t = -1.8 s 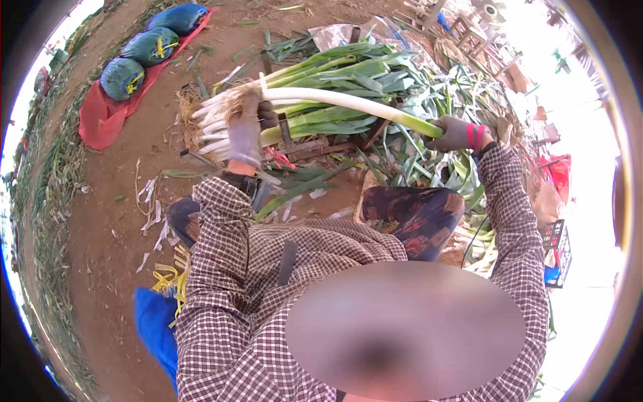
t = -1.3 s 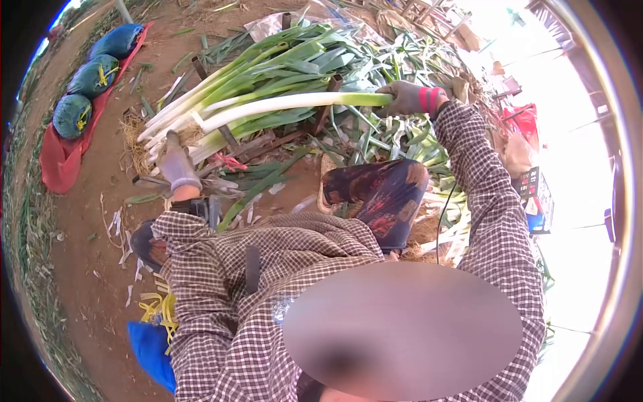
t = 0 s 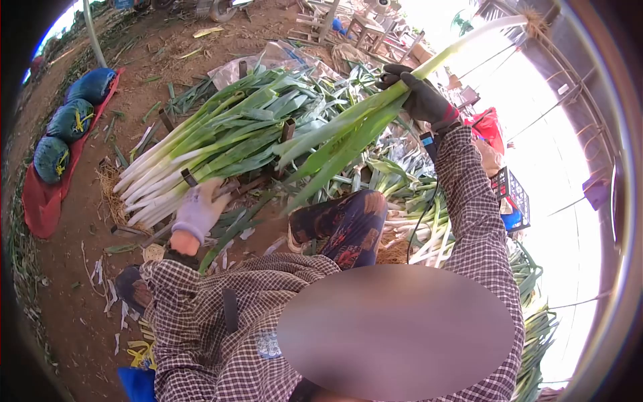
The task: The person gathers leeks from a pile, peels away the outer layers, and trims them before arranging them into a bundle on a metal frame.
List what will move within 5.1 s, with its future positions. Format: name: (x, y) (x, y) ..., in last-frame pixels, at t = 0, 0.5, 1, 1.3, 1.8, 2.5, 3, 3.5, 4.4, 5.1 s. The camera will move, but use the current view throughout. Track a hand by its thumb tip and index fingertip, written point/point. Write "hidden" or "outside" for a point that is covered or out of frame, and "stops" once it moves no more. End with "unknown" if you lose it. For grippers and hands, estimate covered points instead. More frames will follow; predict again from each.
leek with white stalk and green leaves: (424, 70) (321, 60) (270, 57) (211, 84) (157, 95) (172, 65) (169, 129) (175, 136) (198, 119) (204, 111)
left hand: (229, 197)/(221, 182) (299, 154)/(294, 136) (272, 173)/(275, 163) (214, 124)/(219, 106) (178, 90)/(167, 90) (170, 130)/(164, 136) (170, 136)/(164, 141) (123, 170)/(124, 171) (124, 174)/(123, 177) (177, 123)/(177, 118)
right hand: (406, 74)/(385, 69) (331, 71)/(296, 63) (256, 122)/(247, 111) (232, 143)/(226, 123) (202, 154)/(199, 109) (204, 50)/(193, 42) (193, 109)/(184, 106) (201, 118)/(195, 114) (257, 82)/(261, 78) (224, 72)/(229, 71)

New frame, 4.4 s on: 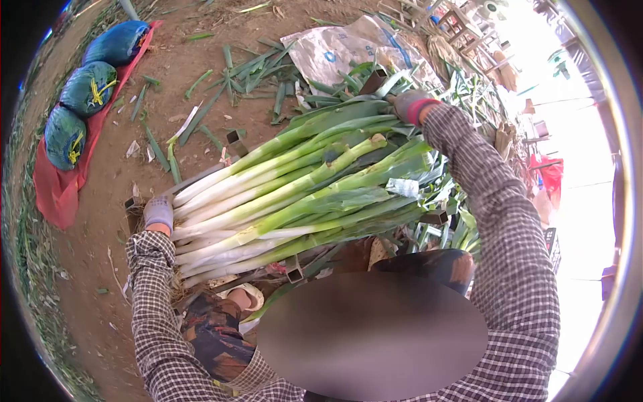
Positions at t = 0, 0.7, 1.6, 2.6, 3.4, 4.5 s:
leek with white stalk and green leaves: (286, 141) (299, 131) (299, 131) hidden hidden hidden
leek with white stalk and green leaves: hidden hidden hidden (465, 276) (470, 271) (503, 298)
left hand: (166, 202)/(165, 202) (266, 169)/(262, 154) (278, 169)/(260, 155) (250, 155)/(243, 141) (407, 271)/(423, 252) (508, 294)/(484, 290)
right hand: (388, 111)/(390, 100) (350, 89)/(354, 84) (447, 92)/(449, 91) (496, 219)/(499, 210) (441, 291)/(439, 289) (484, 272)/(486, 258)

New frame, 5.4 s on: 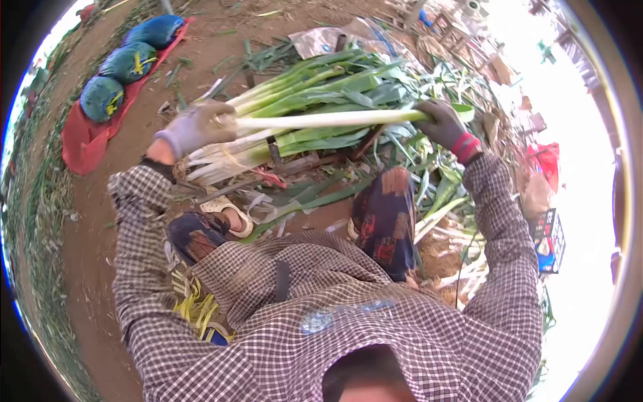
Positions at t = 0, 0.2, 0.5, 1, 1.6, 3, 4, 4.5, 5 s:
leek with white stalk and green leaves: (367, 118) (352, 109) (360, 91) (402, 58) (321, 28) (255, 85) (284, 76) (284, 76) hidden
leek with white stalk and green leaves: hidden hidden hidden hidden hidden hidden hidden (442, 199) (442, 215)
left hand: (230, 123)/(228, 114) (203, 108)/(202, 105) (149, 112)/(143, 106) (388, 23)/(393, 31) (222, 30)/(237, 38) (206, 109)/(194, 111) (196, 121)/(198, 117) unknown
right hand: (415, 122)/(415, 110) (399, 119)/(395, 110) (410, 114)/(403, 108) (418, 95)/(397, 102) (408, 55)/(406, 35) (298, 70)/(280, 71) (377, 48)/(372, 43) unknown

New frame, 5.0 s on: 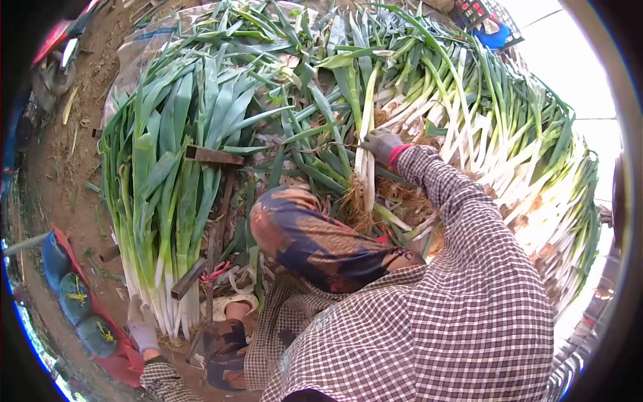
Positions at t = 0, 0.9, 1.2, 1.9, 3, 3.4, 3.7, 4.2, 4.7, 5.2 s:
leek with white stalk and green leaves: (368, 121) (245, 89) (261, 139) (167, 191) (258, 134) (263, 127) (137, 154) (187, 211) (203, 205) (184, 224)
left hand: (145, 308)/(136, 296) (260, 194)/(220, 144) (44, 251)/(71, 184) (100, 376)/(103, 361) (222, 296)/(210, 278) (217, 295)/(216, 293) (233, 293)/(233, 291) (186, 337)/(177, 338) (188, 323)/(181, 320) (188, 291)/(180, 285)
right hand: (372, 150)/(364, 145) (304, 116)/(288, 101) (304, 120)/(276, 98) (273, 168)/(241, 149) (321, 118)/(267, 135) (290, 127)/(232, 157) (135, 120)/(92, 143) (176, 241)/(159, 245) (181, 241)/(159, 251) (178, 241)/(166, 242)

